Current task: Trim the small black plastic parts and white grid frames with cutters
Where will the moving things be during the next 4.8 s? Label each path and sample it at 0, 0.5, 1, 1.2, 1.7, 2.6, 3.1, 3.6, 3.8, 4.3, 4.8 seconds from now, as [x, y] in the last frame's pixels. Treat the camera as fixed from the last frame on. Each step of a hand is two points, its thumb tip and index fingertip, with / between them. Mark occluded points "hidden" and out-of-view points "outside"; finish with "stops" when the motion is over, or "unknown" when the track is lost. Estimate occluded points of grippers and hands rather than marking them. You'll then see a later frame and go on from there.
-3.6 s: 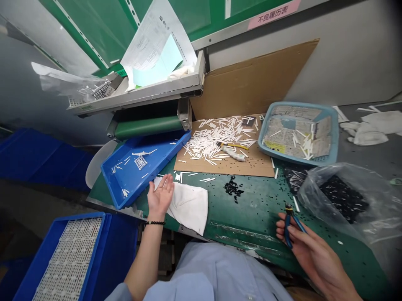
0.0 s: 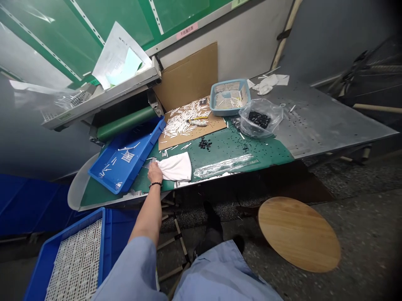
blue-handled cutters: hidden hidden hidden [277, 224] [256, 157] [229, 134] [218, 142] [210, 145] [209, 145] [210, 146] [210, 151]
white cloth: [175, 167] [176, 167] [167, 158] stops
small black plastic part: hidden hidden hidden hidden hidden [203, 136] [196, 137] [198, 140] [200, 140] [200, 141] [202, 145]
left hand: [156, 164]/[156, 164] [163, 160]/[154, 160] [163, 152]/[157, 148] [168, 134]/[174, 141] [204, 135]/[204, 136] [203, 135]/[202, 138] [197, 135]/[197, 138] [198, 138]/[199, 140] [199, 139]/[200, 140] [200, 140]/[201, 142] [201, 144]/[202, 145]

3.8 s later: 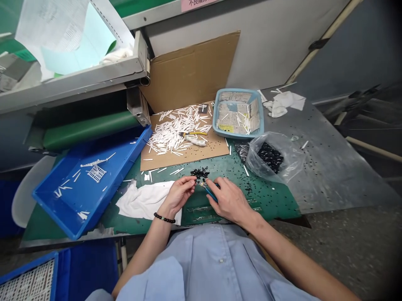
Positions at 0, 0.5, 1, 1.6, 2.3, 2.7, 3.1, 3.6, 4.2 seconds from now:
blue-handled cutters: [209, 190] [209, 191] [208, 193] [217, 192] [219, 189] [213, 190] [210, 190] [209, 191] [207, 193]
left hand: [196, 182]/[196, 178] [198, 184]/[198, 180] [198, 186]/[198, 183] [190, 172]/[193, 172] [191, 173]/[191, 175] [198, 178]/[197, 175] [200, 183]/[199, 179] [199, 184]/[199, 180] [197, 185]/[197, 182]
right hand: [211, 194]/[206, 181] [211, 195]/[207, 183] [213, 198]/[208, 190] [217, 196]/[214, 186] [215, 195]/[215, 184] [213, 199]/[212, 186] [213, 195]/[210, 185] [211, 195]/[209, 187] [212, 197]/[208, 189]

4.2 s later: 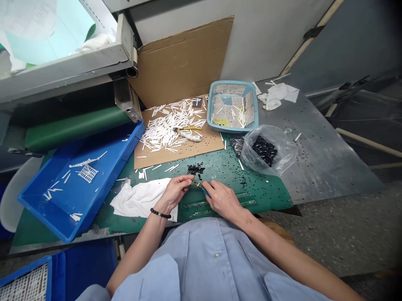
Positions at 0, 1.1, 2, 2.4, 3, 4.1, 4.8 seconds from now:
blue-handled cutters: [203, 189] [205, 187] [200, 187] [205, 188] [209, 188] [199, 180] [198, 184]
small black plastic part: hidden hidden hidden hidden [188, 168] [190, 177] [191, 181]
left hand: [192, 182]/[192, 178] [188, 177]/[188, 176] [192, 183]/[193, 181] [186, 176]/[187, 176] [184, 170]/[188, 168] [189, 179]/[190, 175] [192, 182]/[191, 180]
right hand: [208, 192]/[203, 185] [206, 190]/[203, 181] [207, 191]/[201, 184] [207, 191]/[203, 183] [211, 191]/[208, 183] [203, 185]/[199, 175] [206, 188]/[200, 183]

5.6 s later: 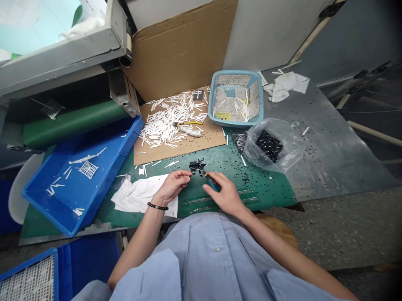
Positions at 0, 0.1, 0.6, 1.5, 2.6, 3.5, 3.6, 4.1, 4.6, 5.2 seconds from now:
blue-handled cutters: [211, 181] [222, 176] [221, 181] [214, 178] [202, 169] [206, 179] [205, 179] [202, 181] [211, 177] [216, 180]
small black plastic part: hidden hidden hidden [188, 164] [194, 172] [193, 173] [193, 173] [194, 179] [183, 172] hidden
left hand: [191, 178]/[192, 174] [188, 178]/[190, 174] [190, 162]/[191, 161] [189, 164]/[188, 164] [195, 171]/[195, 174] [193, 172]/[194, 172] [194, 173]/[194, 173] [195, 177]/[194, 179] [183, 166]/[185, 171] [189, 168]/[189, 169]
right hand: [210, 181]/[205, 172] [220, 173]/[210, 170] [225, 172]/[215, 175] [212, 182]/[210, 171] [196, 175]/[197, 167] [208, 182]/[203, 173] [208, 183]/[203, 174] [210, 184]/[203, 182] [206, 181]/[204, 173] [210, 187]/[208, 173]

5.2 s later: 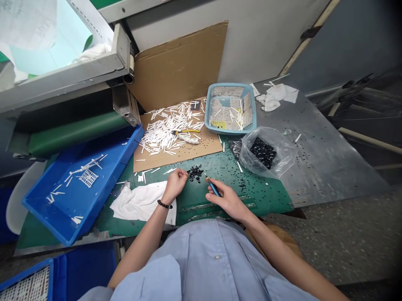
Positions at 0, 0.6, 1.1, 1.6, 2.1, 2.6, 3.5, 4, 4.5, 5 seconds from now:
blue-handled cutters: [212, 186] [203, 187] [201, 188] [200, 190] [205, 189] [204, 188] [200, 188] [204, 188] [209, 185] [206, 188]
small black plastic part: hidden hidden hidden hidden hidden [185, 173] [192, 180] [182, 177] hidden hidden
left hand: [187, 175]/[186, 176] [190, 178]/[192, 176] [192, 180]/[192, 178] [187, 179]/[188, 178] [188, 173]/[189, 172] [187, 172]/[186, 174] [193, 178]/[192, 178] [186, 169]/[186, 174] [190, 172]/[192, 170] [185, 172]/[184, 171]
right hand: [206, 194]/[205, 180] [206, 192]/[200, 179] [206, 195]/[200, 181] [203, 194]/[199, 181] [205, 193]/[202, 180] [205, 192]/[202, 179] [205, 193]/[198, 181] [205, 192]/[201, 182] [212, 179]/[200, 180] [200, 193]/[200, 186]

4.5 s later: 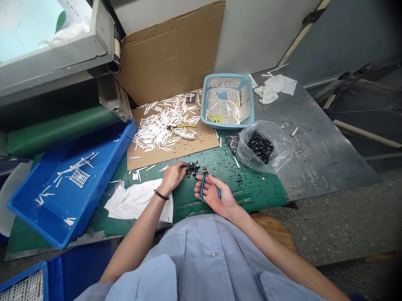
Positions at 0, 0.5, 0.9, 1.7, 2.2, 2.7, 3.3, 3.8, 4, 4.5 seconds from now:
blue-handled cutters: [207, 182] [204, 185] [199, 185] [198, 186] [199, 190] [198, 188] [199, 189] [214, 182] [214, 182] [209, 183]
small black plastic part: hidden [181, 169] [187, 176] [189, 179] [188, 180] [188, 181] [188, 181] hidden hidden hidden
left hand: [187, 169]/[189, 167] [181, 169]/[180, 168] [187, 177]/[187, 174] [190, 180]/[190, 177] [188, 182]/[189, 178] [188, 183]/[189, 179] [187, 183]/[188, 179] [188, 170]/[187, 171] [188, 172]/[188, 172] [185, 176]/[183, 179]
right hand: [209, 176]/[197, 177] [198, 190]/[197, 183] [200, 190]/[197, 176] [202, 191]/[196, 179] [200, 192]/[196, 180] [201, 192]/[195, 179] [200, 192]/[194, 182] [215, 180]/[204, 178] [214, 183]/[206, 180] [205, 193]/[202, 181]

